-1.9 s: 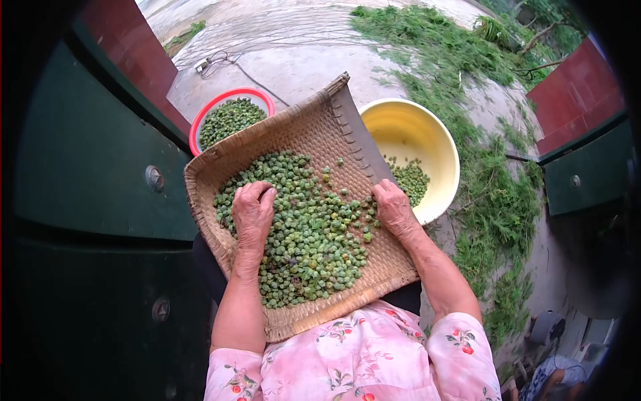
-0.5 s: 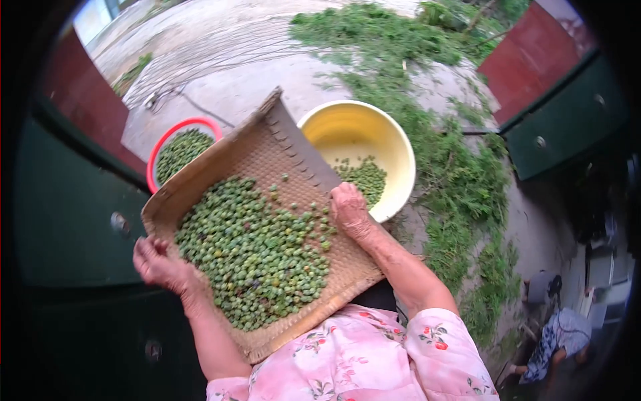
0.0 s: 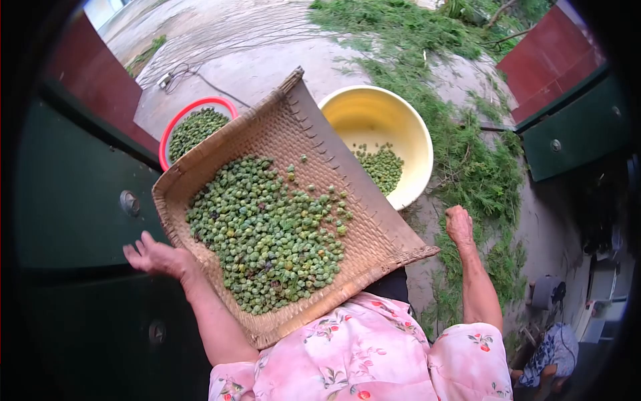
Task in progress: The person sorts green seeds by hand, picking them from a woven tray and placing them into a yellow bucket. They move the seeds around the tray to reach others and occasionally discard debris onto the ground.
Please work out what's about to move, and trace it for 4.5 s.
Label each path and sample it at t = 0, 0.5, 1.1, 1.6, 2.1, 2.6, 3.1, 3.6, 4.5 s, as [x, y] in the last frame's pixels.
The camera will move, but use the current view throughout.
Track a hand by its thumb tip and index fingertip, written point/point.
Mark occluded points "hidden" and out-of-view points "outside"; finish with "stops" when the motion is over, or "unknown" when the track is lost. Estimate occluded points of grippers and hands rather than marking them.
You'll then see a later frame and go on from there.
left hand: [143, 233]/[128, 242] [213, 196]/[198, 180] [232, 197]/[221, 176] [232, 197]/[220, 177] [232, 197]/[222, 179] [233, 197]/[224, 181] stops
right hand: [448, 215]/[445, 212] [340, 214]/[344, 189] [350, 197]/[346, 187] [348, 191]/[336, 179] [354, 186]/[354, 178] [330, 199]/[320, 195] [338, 191]/[329, 185] [317, 188]/[317, 181] [289, 176]/[287, 170]

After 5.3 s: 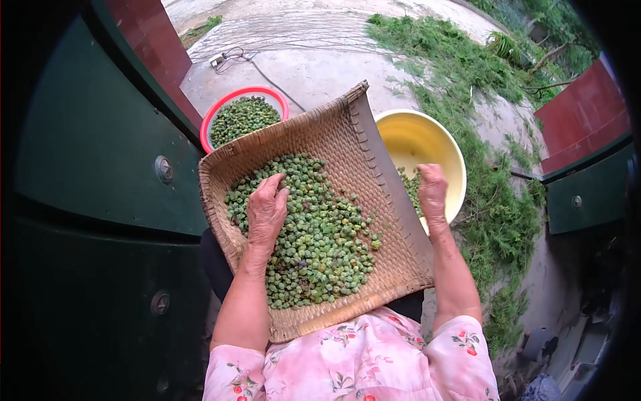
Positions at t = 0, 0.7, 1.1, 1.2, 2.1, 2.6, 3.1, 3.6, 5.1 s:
left hand: [283, 191]/[281, 175] [283, 190]/[281, 177] [283, 190]/[281, 177] [284, 191]/[282, 177] [284, 192]/[283, 178] [284, 191]/[282, 177] [297, 192]/[297, 178] [348, 217]/[349, 209] [354, 211]/[344, 196]
right hand: [420, 174]/[417, 167] [353, 190]/[355, 187] [345, 191]/[345, 192] [344, 192]/[343, 190] [344, 224]/[341, 213] [392, 196]/[390, 188] [380, 195]/[381, 190] [357, 212]/[356, 211] [466, 234]/[467, 226]

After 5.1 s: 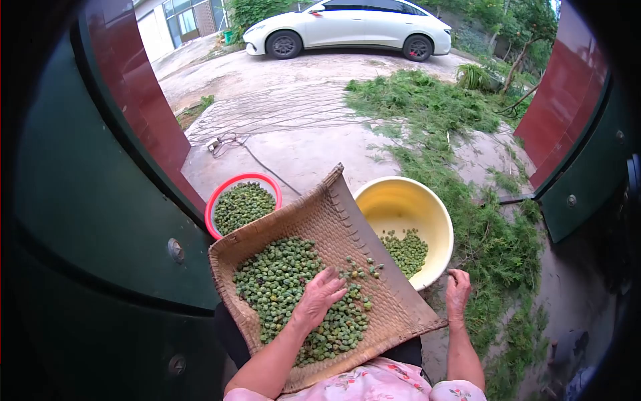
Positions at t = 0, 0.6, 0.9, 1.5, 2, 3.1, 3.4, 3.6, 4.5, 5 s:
small bunch of green seeds: hidden hidden hidden hidden hidden hidden hidden hidden [349, 273] [364, 273]
left hand: [337, 280]/[332, 268] [300, 266]/[298, 257] [303, 267]/[301, 259] stops
right hand: [451, 279]/[450, 272] [370, 266]/[371, 258] [365, 271]/[366, 263] [369, 280]/[367, 270] [383, 261]/[380, 250] [394, 254]/[393, 242] [336, 294]/[333, 285] [327, 301]/[325, 294] [375, 283]/[373, 275] [364, 267]/[360, 256]

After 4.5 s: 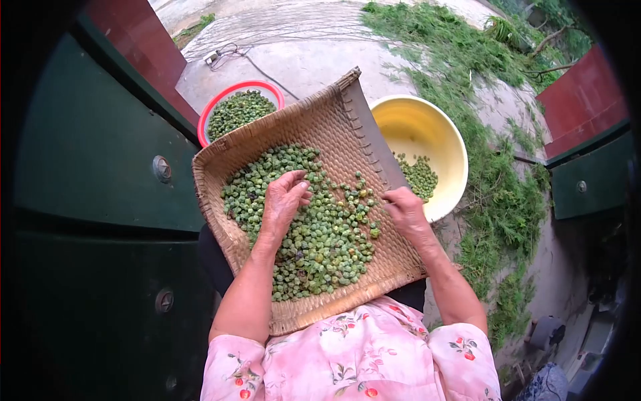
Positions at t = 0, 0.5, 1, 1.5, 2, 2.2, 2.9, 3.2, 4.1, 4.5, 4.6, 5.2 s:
small bunch of green seeds: [359, 192] [376, 194] [376, 189] [371, 180] [369, 179] [371, 180] [376, 184] stops
left hand: [306, 182]/[305, 172] [307, 183]/[306, 173] [307, 182]/[306, 172] [307, 183]/[306, 173] [307, 183]/[306, 173] [307, 183]/[306, 173] [312, 184]/[312, 172] [324, 193]/[322, 180] [337, 198]/[336, 182] [330, 197]/[329, 183] [329, 196]/[328, 183] [323, 188]/[324, 179]
right hand: [388, 208]/[387, 198] [375, 187]/[373, 174] [382, 179]/[382, 170] [365, 181]/[369, 178] [368, 173]/[369, 169] [365, 167]/[362, 164] [352, 171]/[351, 163] [330, 183]/[327, 179] [471, 238]/[471, 234] [397, 214]/[398, 211] [388, 214]/[390, 211] [382, 223]/[382, 221]

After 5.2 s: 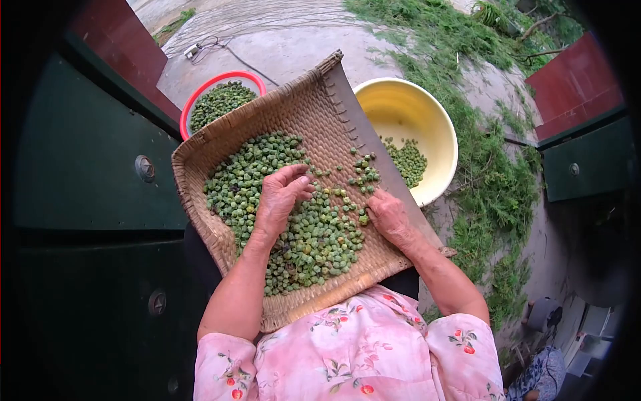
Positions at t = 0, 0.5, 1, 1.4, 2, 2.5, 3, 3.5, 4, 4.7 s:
left hand: [307, 176]/[308, 166] [294, 168]/[297, 160] [293, 168]/[294, 160] [327, 195]/[328, 186] [341, 213]/[341, 213] [339, 201]/[343, 190] [293, 171]/[297, 165] [285, 166]/[288, 160] [283, 166]/[286, 159] [289, 171]/[293, 163]
right hand: [371, 209]/[371, 207] [466, 219]/[462, 218] [367, 209]/[365, 203] [344, 208]/[345, 199] [357, 214]/[352, 194] [437, 199]/[434, 193] [340, 187]/[340, 184] [343, 186]/[340, 183] [443, 187]/[440, 180] [359, 182]/[357, 175]

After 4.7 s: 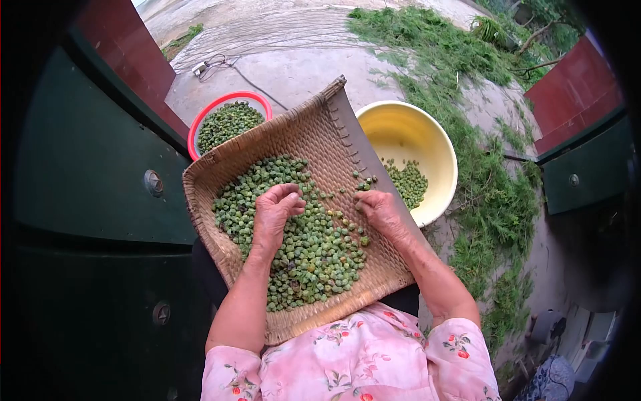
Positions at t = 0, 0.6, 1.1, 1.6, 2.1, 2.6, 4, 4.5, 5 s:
small bunch of green seeds: [368, 187] [371, 190] [377, 194] [377, 194] [381, 196] [382, 200] hidden hidden hidden
right hand: [361, 204]/[359, 197] [376, 183]/[377, 173] [382, 171]/[382, 165] [393, 176]/[392, 168] [388, 186]/[386, 178] [381, 202]/[381, 193] [365, 187]/[362, 180] [345, 225]/[338, 213] [369, 248]/[359, 237]

